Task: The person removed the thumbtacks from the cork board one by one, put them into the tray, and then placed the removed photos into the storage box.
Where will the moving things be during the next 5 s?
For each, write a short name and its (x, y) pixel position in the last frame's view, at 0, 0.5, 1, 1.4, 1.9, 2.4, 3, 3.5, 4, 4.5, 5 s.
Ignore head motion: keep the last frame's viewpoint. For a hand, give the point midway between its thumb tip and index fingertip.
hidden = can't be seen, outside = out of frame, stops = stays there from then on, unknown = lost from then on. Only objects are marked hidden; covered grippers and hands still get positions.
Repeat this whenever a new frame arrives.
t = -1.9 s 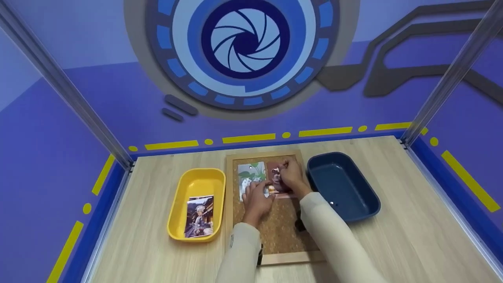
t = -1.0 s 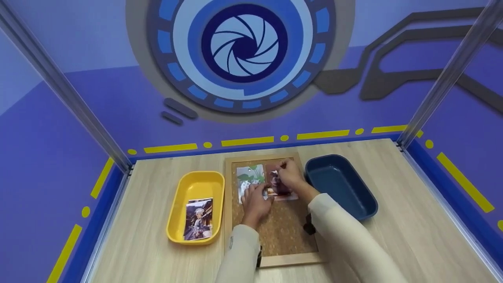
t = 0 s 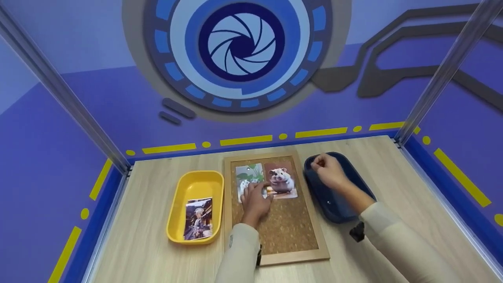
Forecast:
silver thumbtack: (313, 164) (327, 174) (332, 181) hidden hidden hidden hidden hidden (334, 193) stops
right hand: (316, 167) (331, 177) (337, 184) (337, 189) (338, 194) (338, 194) (331, 169) (307, 167) (288, 178) stops

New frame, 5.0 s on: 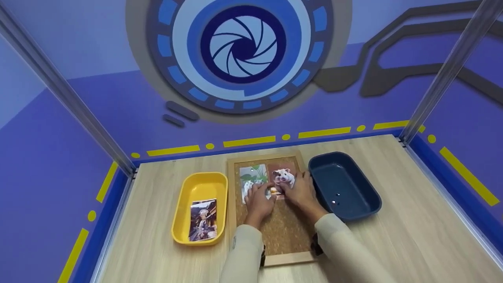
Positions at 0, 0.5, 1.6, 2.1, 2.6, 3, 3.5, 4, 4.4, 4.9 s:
left hand: (277, 192) (277, 192) (277, 192) (277, 192) (277, 192) (276, 193) (265, 190) (197, 209) (175, 234) (173, 228)

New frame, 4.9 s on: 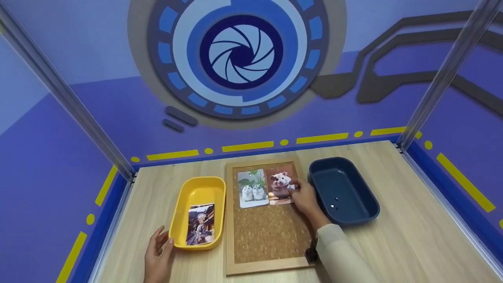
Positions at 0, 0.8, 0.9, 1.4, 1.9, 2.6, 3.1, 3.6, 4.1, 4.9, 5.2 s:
reddish-brown photo of a single hamster: (280, 186) (280, 186) (281, 185) (281, 185) (282, 184) (282, 185) (280, 184) (273, 185) (262, 188) (240, 196) (233, 199)
left hand: (171, 232) (184, 232) (184, 232) unknown
right hand: (292, 189) (293, 189) (293, 189) (292, 188) (294, 187) (294, 188) (292, 187) (285, 187) (274, 190) (253, 198) (247, 201)

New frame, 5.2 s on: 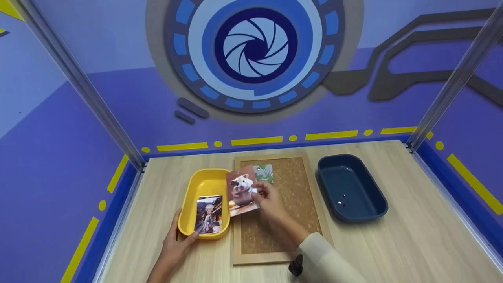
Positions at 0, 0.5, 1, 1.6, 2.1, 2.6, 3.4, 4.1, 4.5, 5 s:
reddish-brown photo of a single hamster: (242, 191) (230, 201) (222, 204) (214, 206) (211, 211) stops
right hand: (256, 193) (243, 201) (232, 204) (223, 203) (223, 205) (231, 200) (270, 198) (295, 200) (297, 195) (296, 194)

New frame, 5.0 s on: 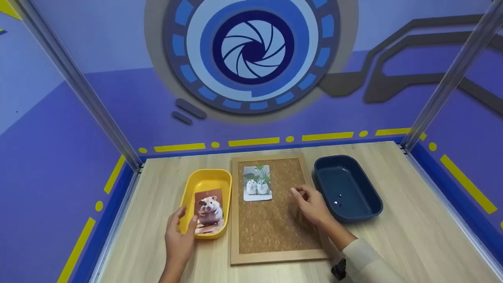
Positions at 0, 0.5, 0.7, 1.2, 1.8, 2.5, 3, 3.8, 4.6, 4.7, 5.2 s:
left hand: (194, 213) (237, 209) (257, 208) (252, 199) stops
right hand: (293, 194) (293, 194) (293, 194) (289, 196) (282, 196) (268, 194) (263, 195) (261, 190) (260, 188) stops

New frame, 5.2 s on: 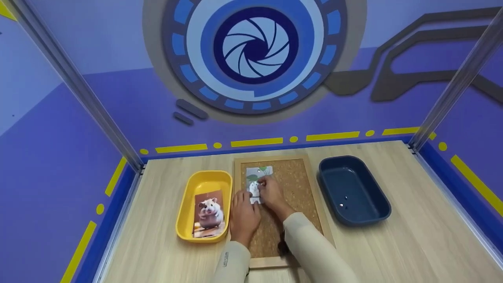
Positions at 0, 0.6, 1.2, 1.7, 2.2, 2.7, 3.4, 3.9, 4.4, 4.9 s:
right hand: (262, 186) (262, 183) (263, 178) stops

